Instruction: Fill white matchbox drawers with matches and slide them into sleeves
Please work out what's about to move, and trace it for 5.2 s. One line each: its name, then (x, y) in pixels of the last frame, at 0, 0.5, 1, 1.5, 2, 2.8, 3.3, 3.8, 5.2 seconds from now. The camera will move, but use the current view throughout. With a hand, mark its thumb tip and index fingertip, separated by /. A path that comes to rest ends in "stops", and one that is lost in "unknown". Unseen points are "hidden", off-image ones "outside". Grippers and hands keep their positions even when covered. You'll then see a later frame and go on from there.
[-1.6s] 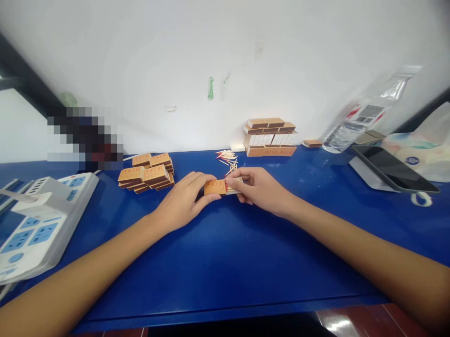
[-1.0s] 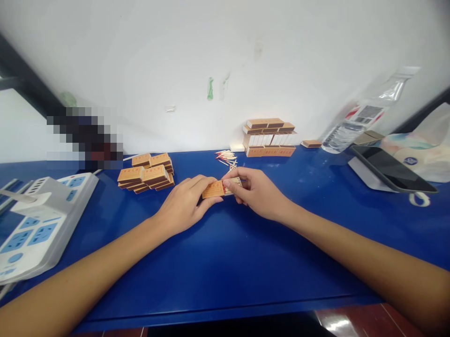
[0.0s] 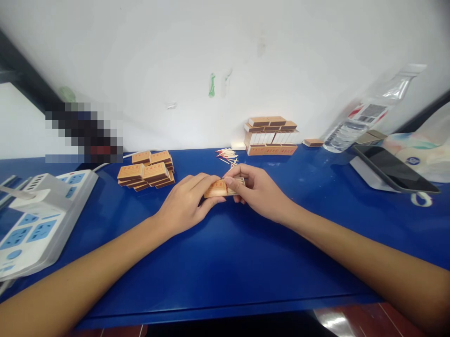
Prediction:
orange matchbox sleeve: (216, 188) (218, 190) (222, 193) (213, 186) (213, 188) (129, 149) (131, 170) (129, 176) (126, 176)
white matchbox drawer: (238, 145) (238, 145) (238, 145) (238, 145) (238, 145) (238, 145) (238, 145) (238, 145) (216, 198)
left hand: (224, 199)/(222, 183) (225, 200)/(225, 183) (228, 203)/(227, 187) (219, 190)/(217, 177) (217, 193)/(218, 179) (147, 151)/(137, 150) (147, 144)/(143, 163) (144, 143)/(143, 164) (216, 204)/(215, 191)
right hand: (222, 178)/(226, 182) (230, 175)/(223, 181) (227, 178)/(221, 181) (223, 187)/(212, 172) (217, 198)/(209, 170) (225, 180)/(222, 167) (229, 172)/(225, 170) (249, 158)/(247, 163) (245, 176)/(250, 179)

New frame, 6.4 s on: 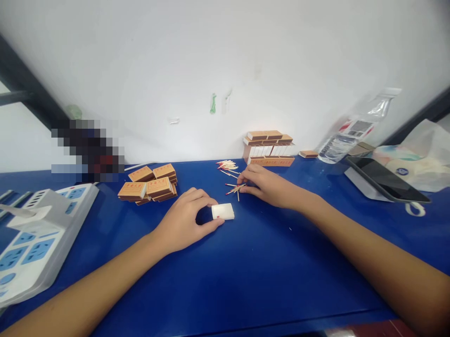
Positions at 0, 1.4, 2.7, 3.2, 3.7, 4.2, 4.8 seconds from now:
red-tipped match: hidden hidden (225, 195) (227, 199) (226, 201) (220, 213) hidden
red-tipped match: hidden hidden hidden hidden hidden (241, 201) (225, 213)
right hand: (239, 188)/(240, 187) (235, 197)/(236, 199) (232, 199)/(233, 197) (231, 196)/(233, 199) (232, 199)/(232, 203) (241, 204)/(250, 203) (229, 206)/(238, 208)

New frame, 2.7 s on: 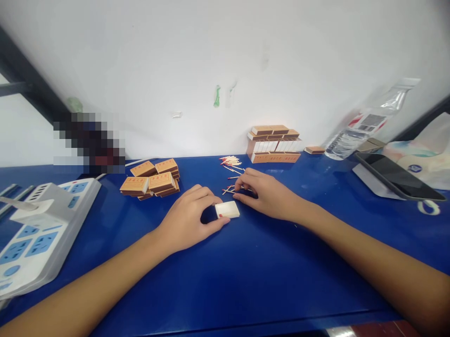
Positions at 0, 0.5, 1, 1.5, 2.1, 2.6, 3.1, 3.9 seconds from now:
red-tipped match: (229, 191) (230, 195) (229, 197) (223, 209) hidden hidden hidden hidden
red-tipped match: hidden hidden hidden (245, 197) (229, 209) (227, 210) hidden hidden
red-tipped match: hidden hidden hidden hidden hidden hidden (241, 195) (225, 207)
right hand: (236, 195)/(237, 193) (235, 192)/(237, 195) (236, 195)/(236, 199) (244, 200)/(254, 199) (233, 202)/(242, 204) (229, 210)/(230, 211) (244, 195)/(251, 197) (232, 205)/(232, 207)

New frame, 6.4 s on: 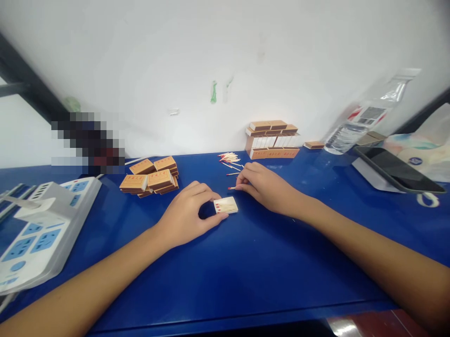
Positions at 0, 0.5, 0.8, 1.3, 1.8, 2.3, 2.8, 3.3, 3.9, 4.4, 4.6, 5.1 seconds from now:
white matchbox drawer: (226, 206) (227, 206) (228, 207) (224, 204) (224, 201) (225, 203) (222, 203) (227, 204) (222, 202) (226, 205) (225, 204) (216, 198)
red-tipped match: (232, 188) (242, 176) (241, 182) (222, 202) hidden hidden hidden hidden hidden hidden hidden hidden
red-tipped match: (232, 174) (232, 174) (232, 174) (232, 174) (226, 189) hidden hidden hidden hidden hidden hidden hidden
red-tipped match: hidden hidden (245, 168) (245, 168) (245, 169) (246, 170) (223, 201) hidden hidden hidden hidden hidden
red-tipped match: hidden hidden hidden hidden hidden (233, 165) (233, 165) (231, 165) (223, 201) hidden hidden hidden
red-tipped match: hidden hidden hidden hidden hidden hidden hidden hidden (222, 167) (222, 167) (222, 165) (216, 197)
left hand: (226, 213)/(223, 202) (227, 213)/(224, 202) (228, 214)/(225, 204) (226, 212)/(222, 202) (224, 208)/(220, 199) (226, 211)/(224, 201) (225, 208)/(221, 199) (226, 212)/(224, 201) (225, 207)/(220, 199) (227, 213)/(225, 202) (226, 210)/(222, 201) (219, 203)/(215, 195)
right hand: (236, 185)/(241, 189) (242, 176)/(246, 179) (246, 180)/(249, 182) (229, 196)/(231, 201) (229, 188)/(233, 192) (250, 167)/(247, 170) (225, 198)/(228, 202) (236, 169)/(240, 169) (229, 199)/(231, 203) (230, 174)/(228, 174) (219, 167)/(227, 170) (226, 197)/(230, 202)

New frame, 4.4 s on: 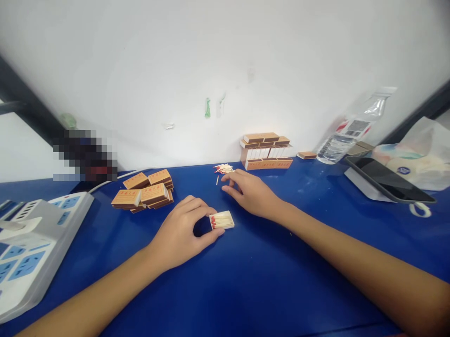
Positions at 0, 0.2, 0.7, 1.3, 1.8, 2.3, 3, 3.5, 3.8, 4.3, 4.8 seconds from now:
white matchbox drawer: (221, 220) (221, 218) (211, 212) (215, 214) (215, 216) (219, 218) stops
red-tipped match: (217, 180) (217, 177) (210, 211) hidden hidden hidden hidden hidden hidden hidden hidden
red-tipped match: hidden hidden (226, 175) (222, 188) (212, 214) hidden hidden hidden hidden hidden hidden
bunch of red-tipped matches: (224, 168) (224, 168) (224, 168) (224, 168) (224, 168) (223, 169) (227, 182) (230, 189) (236, 189) (230, 190) (234, 193)
small bunch of red-tipped matches: hidden hidden hidden hidden hidden hidden hidden hidden hidden (231, 190) (217, 214)
left hand: (222, 228)/(220, 217) (221, 225)/(218, 215) (214, 217)/(210, 209) (216, 219)/(212, 211) (218, 222)/(214, 213) (220, 226)/(218, 216) stops
right hand: (225, 187)/(224, 186) (215, 178)/(223, 182) (221, 211)/(225, 216) (226, 186)/(231, 191) (220, 210)/(222, 214) (233, 173)/(230, 170) (229, 184)/(227, 184) (232, 192)/(227, 190) (238, 187)/(235, 187) (237, 188)/(228, 190) (227, 213)/(219, 208)

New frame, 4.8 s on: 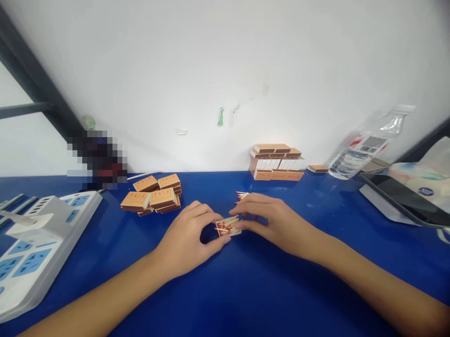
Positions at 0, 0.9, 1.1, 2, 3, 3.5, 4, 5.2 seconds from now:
white matchbox drawer: (229, 227) (230, 231) (230, 230) (232, 232) (233, 234) (233, 234) (233, 233) (236, 237)
small bunch of red-tipped matches: (227, 224) (228, 229) (229, 226) (231, 230) (231, 234) (231, 235) (231, 233) (234, 237)
left hand: (230, 236)/(227, 224) (233, 238)/(230, 227) (232, 238)/(229, 225) (234, 243)/(230, 227) (236, 245)/(230, 230) stops
right hand: (237, 223)/(228, 217) (236, 231)/(237, 234) (241, 221)/(242, 222) (240, 226)/(241, 224) (238, 237)/(242, 237) (239, 235)/(241, 236) (238, 231)/(235, 231) (234, 236)/(238, 239)

